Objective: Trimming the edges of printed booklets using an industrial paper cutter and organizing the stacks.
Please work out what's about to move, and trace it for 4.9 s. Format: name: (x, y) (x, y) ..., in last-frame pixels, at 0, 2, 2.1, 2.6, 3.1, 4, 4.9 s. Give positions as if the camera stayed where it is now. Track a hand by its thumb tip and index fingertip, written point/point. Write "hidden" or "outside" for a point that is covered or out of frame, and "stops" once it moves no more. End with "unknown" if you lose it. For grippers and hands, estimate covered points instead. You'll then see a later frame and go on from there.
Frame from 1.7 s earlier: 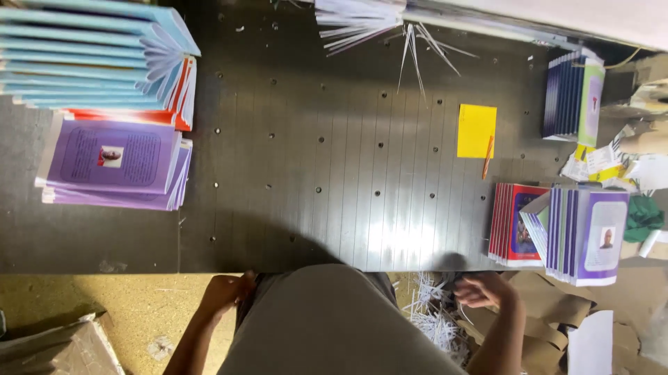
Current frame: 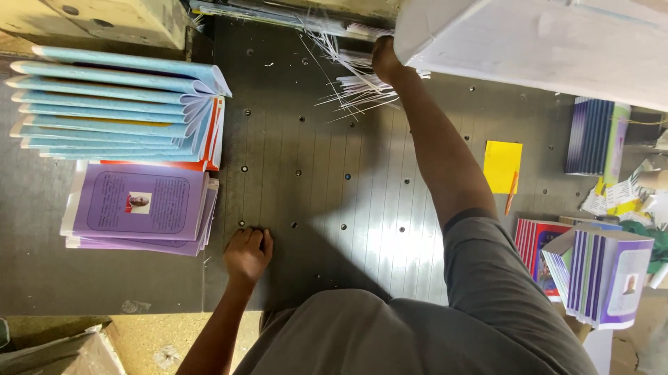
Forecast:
stack of magenta booklets: hidden (373, 33) (373, 33) (354, 131) (337, 220) (397, 306) (402, 297)
left hand: (264, 230)/(260, 244) (326, 167)/(304, 132) (331, 130)/(313, 99) (352, 38)/(348, 25) (314, 247)/(282, 230) (400, 288)/(362, 286) (408, 298)/(367, 267)
right hand: (382, 54)/(373, 49) (463, 325)/(474, 318) (459, 271)/(475, 265) (426, 62)/(431, 58) (360, 189)/(356, 168) (389, 278)/(381, 259) (409, 259)/(400, 258)

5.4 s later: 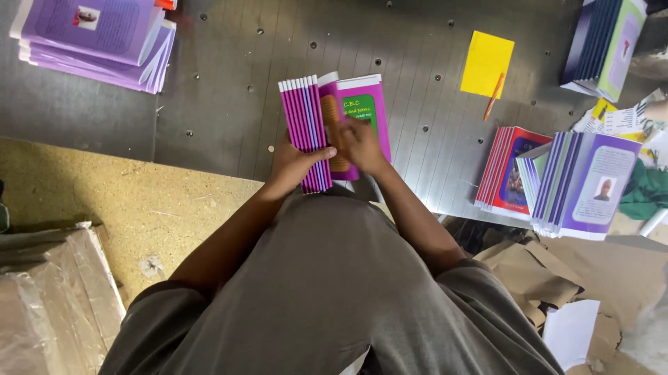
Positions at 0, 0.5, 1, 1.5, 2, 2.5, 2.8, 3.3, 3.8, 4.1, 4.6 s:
stack of magenta booklets: (326, 133) (332, 133) (338, 131) (334, 130) (336, 128) (334, 129) (338, 124) (333, 125) (334, 124) (342, 119) (343, 119)
left hand: (342, 147)/(310, 125) (350, 146)/(317, 125) (344, 153)/(317, 127) (336, 151)/(314, 127) (335, 155)/(315, 124) (334, 154)/(311, 117) (331, 156)/(307, 119) (332, 160)/(299, 120) (335, 157)/(302, 118) (339, 158)/(309, 115) (279, 133)/(251, 105)
right hand: (342, 128)/(339, 131) (341, 136)/(339, 128) (325, 136)/(329, 129) (335, 138)/(335, 124) (331, 140)/(342, 120) (337, 134)/(350, 113) (366, 112)/(371, 110) (354, 121)/(348, 108) (348, 125)/(353, 127) (321, 142)/(336, 127) (372, 123)/(389, 100)

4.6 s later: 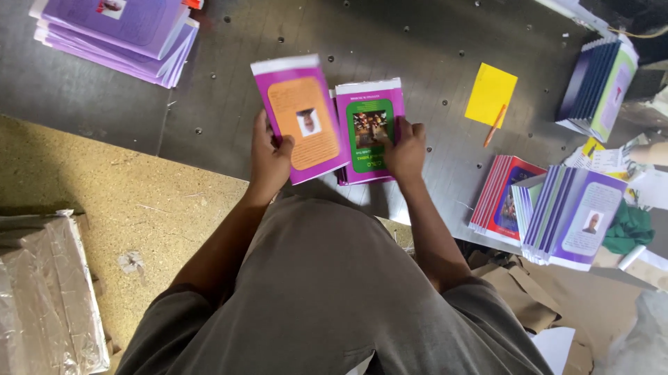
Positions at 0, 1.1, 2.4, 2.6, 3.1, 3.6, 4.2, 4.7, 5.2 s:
stack of magenta booklets: (360, 131) (313, 188) (346, 134) (334, 137) (342, 157) (488, 196) (599, 216) (599, 222) (599, 222)
orange pen: (495, 125) (495, 125) (495, 125) (495, 125) (495, 125) (495, 125) (495, 125) (495, 125) (523, 112)
left hand: (294, 138)/(269, 108) (323, 215)/(284, 194) (328, 142)/(315, 116) (318, 132)/(310, 109) (341, 157)/(333, 140) (450, 180)/(448, 162) (605, 193)/(580, 173) (534, 94)/(530, 96) (470, 97)/(486, 68)
right hand: (381, 137)/(401, 117) (323, 194)/(317, 158) (333, 151)/(352, 118) (345, 151)/(345, 112) (349, 135)/(347, 132) (527, 207)/(558, 202) (621, 235)/(610, 256) (513, 154)/(516, 165) (508, 100)/(511, 102)

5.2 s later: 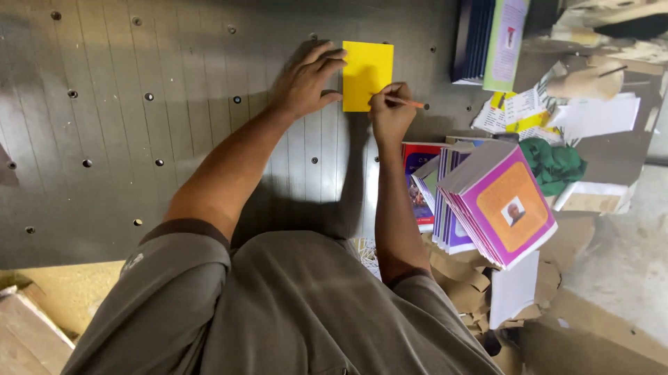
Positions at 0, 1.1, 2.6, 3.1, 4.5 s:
orange pen: (402, 101) (371, 78) (377, 79) (376, 78) (373, 72)
left hand: (339, 97)/(343, 60) (347, 97)/(342, 36) (347, 95)/(348, 50) (347, 94)/(348, 56) (349, 99)/(344, 35)
right hand: (379, 93)/(383, 94) (355, 67)/(355, 68) (360, 66)/(360, 67) (360, 64)/(360, 64) (352, 59)/(352, 59)

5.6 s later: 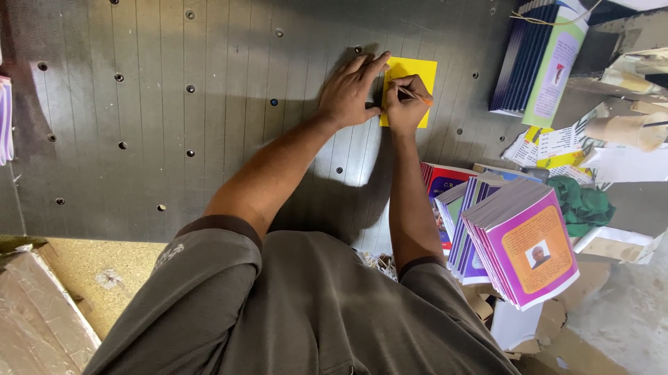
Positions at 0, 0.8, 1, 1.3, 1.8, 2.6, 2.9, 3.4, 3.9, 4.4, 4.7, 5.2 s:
orange pen: (411, 94) (412, 94) (413, 93) (412, 99) (411, 99) (404, 141) (398, 157) stops
stack of lavender booklets: (5, 120) (5, 120) (5, 120) (5, 120) (5, 120) (5, 120) (5, 120) outside (70, 164) (257, 157) (252, 152) (260, 159)
left hand: (380, 114)/(387, 54) (380, 115)/(387, 54) (382, 115)/(387, 54) (381, 113)/(386, 53) (381, 114)/(387, 52) (355, 137)/(358, 91) (191, 180)/(135, 166) outside (26, 196)/(19, 175) outside outside outside
right hand: (393, 84)/(394, 84) (394, 83)/(394, 84) (394, 80)/(394, 79) (394, 88)/(394, 88) (392, 90)/(393, 90) (372, 165)/(388, 173) (309, 205)/(321, 208) (249, 182)/(260, 187) (83, 166)/(102, 172) (226, 181)/(244, 155) (233, 172)/(245, 149) (244, 174)/(260, 160)

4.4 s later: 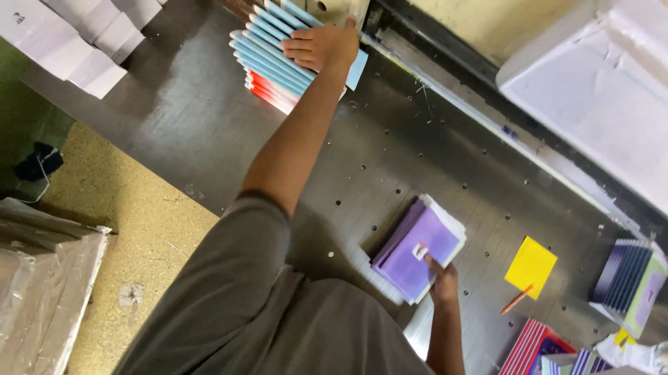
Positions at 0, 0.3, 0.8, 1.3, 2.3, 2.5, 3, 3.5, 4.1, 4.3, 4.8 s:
stack of lavender booklets: (419, 249) (414, 244) (422, 251) (429, 266) (436, 273) (428, 267) (426, 265) (428, 269) (437, 278) (437, 281) (426, 268)
bunch of light blue booklets: (311, 31) (296, 19) (349, 114) (432, 254) (436, 256) (406, 290) (422, 265) (438, 241) (438, 258) (438, 261) (433, 246)
left hand: (345, 20)/(290, 30) (316, 11)/(282, 9) (362, 123)/(357, 87) (455, 270)/(442, 223) (429, 275)/(431, 227) (432, 278)/(432, 236) (441, 275)/(442, 253) (418, 295)/(423, 238) (440, 286)/(439, 244) (438, 287)/(438, 249) (430, 278)/(434, 241)
right hand: (425, 256)/(430, 244) (427, 251)/(429, 240) (437, 257)/(440, 253) (454, 257)/(458, 257) (445, 282)/(454, 272) (463, 301)/(474, 290) (489, 279)/(486, 266) (428, 287)/(450, 266) (433, 281)/(462, 265) (438, 289)/(468, 269) (453, 281)/(463, 263)

